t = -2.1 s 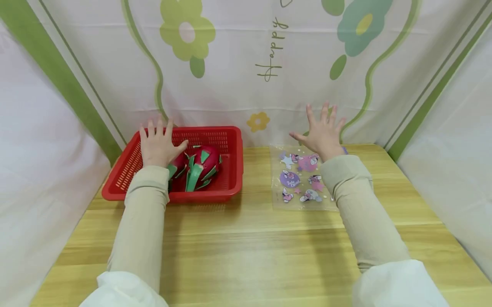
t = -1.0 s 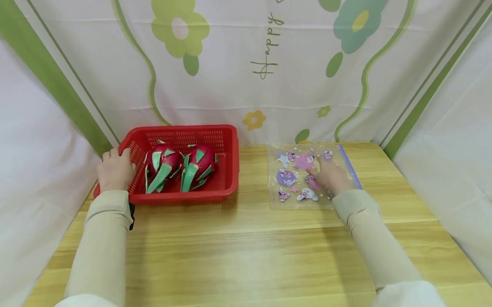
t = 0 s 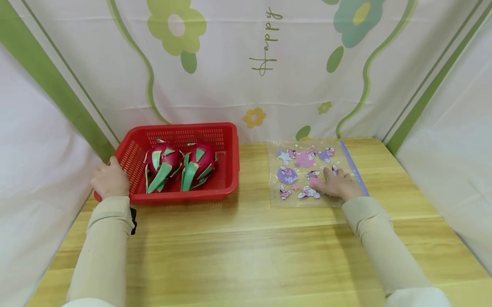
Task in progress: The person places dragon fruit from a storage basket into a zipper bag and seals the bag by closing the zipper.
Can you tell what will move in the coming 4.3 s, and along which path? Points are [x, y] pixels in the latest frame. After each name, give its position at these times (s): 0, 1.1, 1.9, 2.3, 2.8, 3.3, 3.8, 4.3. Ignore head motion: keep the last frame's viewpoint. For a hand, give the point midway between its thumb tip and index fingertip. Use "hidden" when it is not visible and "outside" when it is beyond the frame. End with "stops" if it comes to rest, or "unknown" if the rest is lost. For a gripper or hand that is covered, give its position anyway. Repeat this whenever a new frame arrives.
clear zipper bag with cartoon prints: [314, 173] [316, 180] [318, 182] [318, 192] [318, 193] [319, 192] [321, 194] [323, 194]
right hand: [319, 176] [339, 179] [336, 177] [332, 178] [328, 175] stops

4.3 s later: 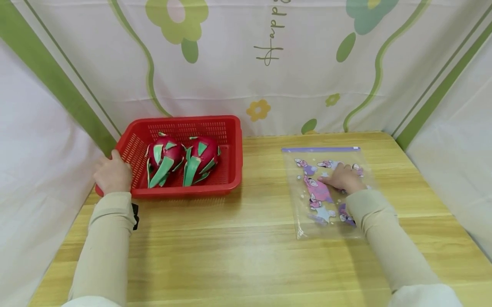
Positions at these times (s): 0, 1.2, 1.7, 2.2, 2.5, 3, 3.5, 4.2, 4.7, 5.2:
clear zipper bag with cartoon prints: [331, 191] [341, 182] [345, 180] [346, 180] [348, 179] [347, 174] stops
right hand: [332, 174] [331, 170] [329, 169] [321, 171] [322, 173] [319, 174] [310, 170] [301, 180] [306, 178] [309, 170]

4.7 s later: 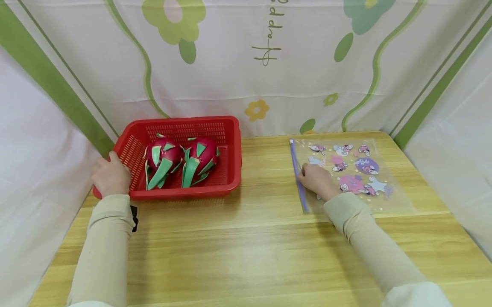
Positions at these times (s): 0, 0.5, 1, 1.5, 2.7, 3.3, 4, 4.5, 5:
clear zipper bag with cartoon prints: [347, 174] [348, 173] [350, 170] [349, 165] [340, 163] [341, 162] stops
left hand: [112, 160] [112, 160] [112, 160] [112, 160] [112, 161] [113, 163] [117, 155] [177, 139] [197, 156]
right hand: [304, 178] [307, 170] [313, 169] [313, 168] [312, 168] [315, 156] stops

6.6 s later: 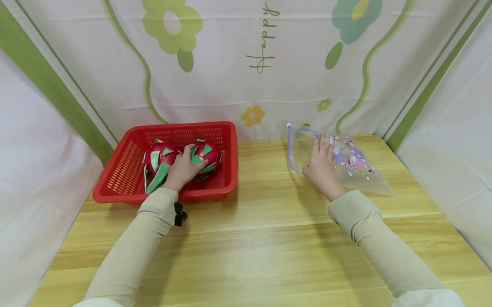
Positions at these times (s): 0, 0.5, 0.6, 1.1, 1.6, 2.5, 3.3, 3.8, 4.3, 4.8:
clear zipper bag with cartoon prints: [338, 161] [338, 161] [338, 161] [338, 161] [337, 162] [324, 162] [315, 162] stops
red dragon fruit with green leaves: [204, 159] [202, 157] [201, 153] [205, 141] [218, 133] [263, 150] [272, 151] [272, 151] [274, 153] [276, 159]
left hand: [198, 153] [193, 147] [191, 145] [189, 136] [199, 131] [245, 144] [255, 145] [258, 145] [261, 146] [263, 154]
right hand: [315, 153] [315, 153] [315, 153] [315, 152] [316, 149] [301, 151] [291, 153] [286, 155] [284, 155] [290, 155]

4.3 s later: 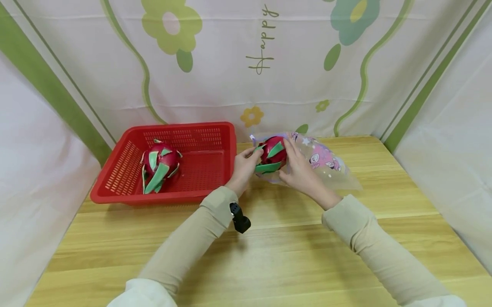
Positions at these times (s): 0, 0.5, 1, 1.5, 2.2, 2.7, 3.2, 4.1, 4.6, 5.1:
clear zipper bag with cartoon prints: [311, 160] [312, 160] [313, 161] [316, 159] [318, 156] stops
red dragon fruit with green leaves: [273, 153] [275, 159] [279, 159] [282, 159] [286, 156] stops
left hand: [260, 147] [262, 154] [262, 152] [264, 158] [261, 153] [263, 153] [264, 156] [210, 137] [163, 140] [156, 151]
right hand: [283, 155] [289, 156] [295, 149] [296, 145] [299, 147] stops

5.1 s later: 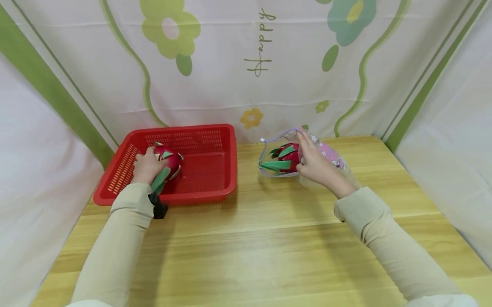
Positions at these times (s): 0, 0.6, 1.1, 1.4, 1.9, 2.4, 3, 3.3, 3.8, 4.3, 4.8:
red dragon fruit with green leaves: [163, 163] [165, 162] [161, 162] [161, 162] [160, 161] [157, 162] [158, 159] [158, 159] [155, 155] [156, 149] [162, 138]
left hand: [157, 154] [162, 161] [157, 165] [153, 166] [149, 165] [149, 162] [149, 157] [148, 156] [144, 152] [145, 146] [152, 137]

